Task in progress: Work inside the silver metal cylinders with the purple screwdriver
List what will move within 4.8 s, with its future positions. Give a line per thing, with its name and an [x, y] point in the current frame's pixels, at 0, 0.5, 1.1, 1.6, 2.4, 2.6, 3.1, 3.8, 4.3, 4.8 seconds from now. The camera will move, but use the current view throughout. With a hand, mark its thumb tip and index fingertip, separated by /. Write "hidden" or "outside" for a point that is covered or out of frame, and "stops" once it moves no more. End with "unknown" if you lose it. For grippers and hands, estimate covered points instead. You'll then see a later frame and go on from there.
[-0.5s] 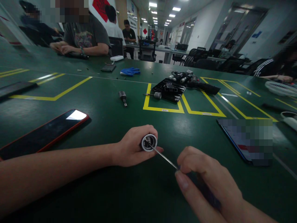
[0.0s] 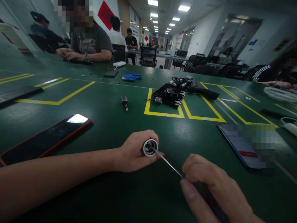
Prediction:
purple-handled screwdriver: [187, 182] [185, 183] [183, 185] [182, 182] [181, 183] [185, 182] [186, 175] [186, 175] [185, 179] [186, 172]
left hand: [160, 154]/[154, 149] [161, 154]/[155, 149] [160, 154]/[155, 148] [161, 153]/[155, 147] [160, 151]/[156, 142] [162, 153]/[156, 145] stops
right hand: [189, 183]/[184, 192] [183, 181]/[179, 191] [181, 185]/[175, 191] [179, 181]/[173, 189] [178, 182]/[174, 190] [183, 183]/[178, 190] [186, 172]/[183, 178] [186, 174]/[184, 182] [182, 179]/[180, 188] [187, 172]/[184, 178]

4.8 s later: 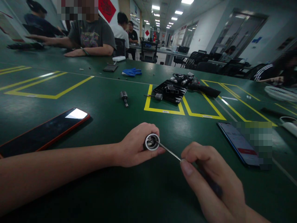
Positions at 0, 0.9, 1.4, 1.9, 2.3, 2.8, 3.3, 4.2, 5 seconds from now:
purple-handled screwdriver: [188, 167] [188, 156] [189, 159] [187, 162] [187, 161] [188, 162] [187, 162] [190, 162] [191, 169]
right hand: [188, 167]/[186, 173] [188, 152]/[187, 156] [189, 155]/[189, 159] [188, 160]/[188, 166] [187, 159]/[188, 167] [187, 160]/[188, 166] [186, 159]/[187, 166] [191, 159]/[193, 165] [190, 166]/[193, 175]

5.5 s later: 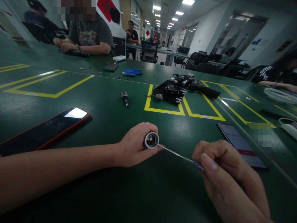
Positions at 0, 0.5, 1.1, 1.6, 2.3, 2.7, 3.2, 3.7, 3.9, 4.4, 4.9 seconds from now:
purple-handled screwdriver: [199, 166] [193, 173] [183, 174] [183, 174] [184, 173] [187, 167] [186, 168] [187, 168] [186, 170] [179, 169] [181, 167]
right hand: [204, 157]/[205, 173] [201, 171]/[200, 186] [183, 175]/[181, 188] unknown

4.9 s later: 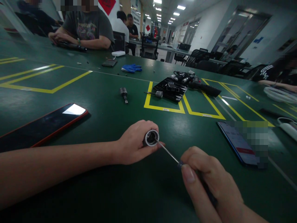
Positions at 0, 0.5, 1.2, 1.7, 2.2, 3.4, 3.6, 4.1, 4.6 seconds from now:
silver and black metal cylinder: [151, 138] [151, 139] [148, 138] [147, 139] [148, 142] [145, 140] [146, 140] stops
purple-handled screwdriver: [183, 167] [185, 167] [186, 157] [185, 162] [182, 171] [180, 166] [182, 171] stops
left hand: [160, 145]/[155, 139] [158, 144]/[155, 140] [155, 143]/[154, 141] [157, 145]/[154, 142] [158, 146]/[156, 146] [154, 146]/[151, 145] stops
right hand: [187, 169]/[183, 177] [188, 166]/[187, 178] [190, 150]/[188, 160] [188, 163]/[188, 172] [176, 173]/[180, 178] [178, 169]/[183, 176] [179, 170]/[180, 178] [178, 172]/[177, 178] [179, 169]/[180, 177]

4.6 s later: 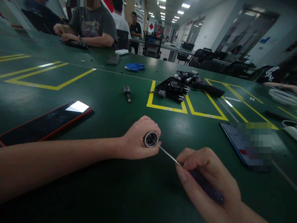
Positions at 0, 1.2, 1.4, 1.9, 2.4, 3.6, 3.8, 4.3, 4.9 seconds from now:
silver and black metal cylinder: [151, 139] [151, 139] [151, 139] [154, 141] [156, 142] [152, 142] [147, 147] stops
purple-handled screwdriver: [187, 170] [197, 165] [199, 166] [193, 165] [196, 166] [191, 133] [178, 139] [171, 140] [172, 145]
left hand: [160, 144]/[154, 144] [159, 142]/[155, 142] [159, 142]/[154, 142] [161, 143]/[156, 143] [163, 144]/[158, 144] [168, 154]/[162, 145] [164, 162]/[158, 154] [161, 163]/[158, 154] [161, 162]/[155, 156]
right hand: [184, 167]/[185, 175] [189, 161]/[198, 171] [193, 163]/[203, 172] [185, 166]/[193, 171] [188, 166]/[194, 170] [171, 140]/[169, 139] [161, 145]/[159, 145] [159, 144]/[152, 143] [155, 154]/[154, 152]

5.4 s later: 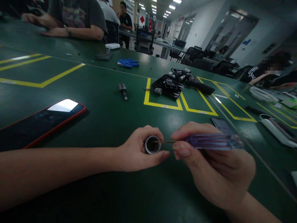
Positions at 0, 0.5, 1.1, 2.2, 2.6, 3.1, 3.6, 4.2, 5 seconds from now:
purple-handled screwdriver: [188, 141] [188, 147] [189, 130] [191, 135] [190, 137] [191, 136] [192, 133] [194, 140] [191, 153]
left hand: [167, 155]/[160, 150] [166, 151]/[156, 151] [162, 147]/[156, 146] [162, 145]/[156, 145] [162, 144]/[157, 144] [163, 145]/[158, 144] [162, 145]/[157, 143] [162, 145]/[156, 143] [163, 147]/[156, 145]
right hand: [173, 150]/[176, 147] [172, 154]/[173, 151] [184, 128]/[182, 131] [181, 137]/[180, 140] [182, 140]/[180, 141] [182, 139]/[182, 141] [184, 135]/[182, 136] [182, 145]/[182, 142] [178, 159]/[178, 156]

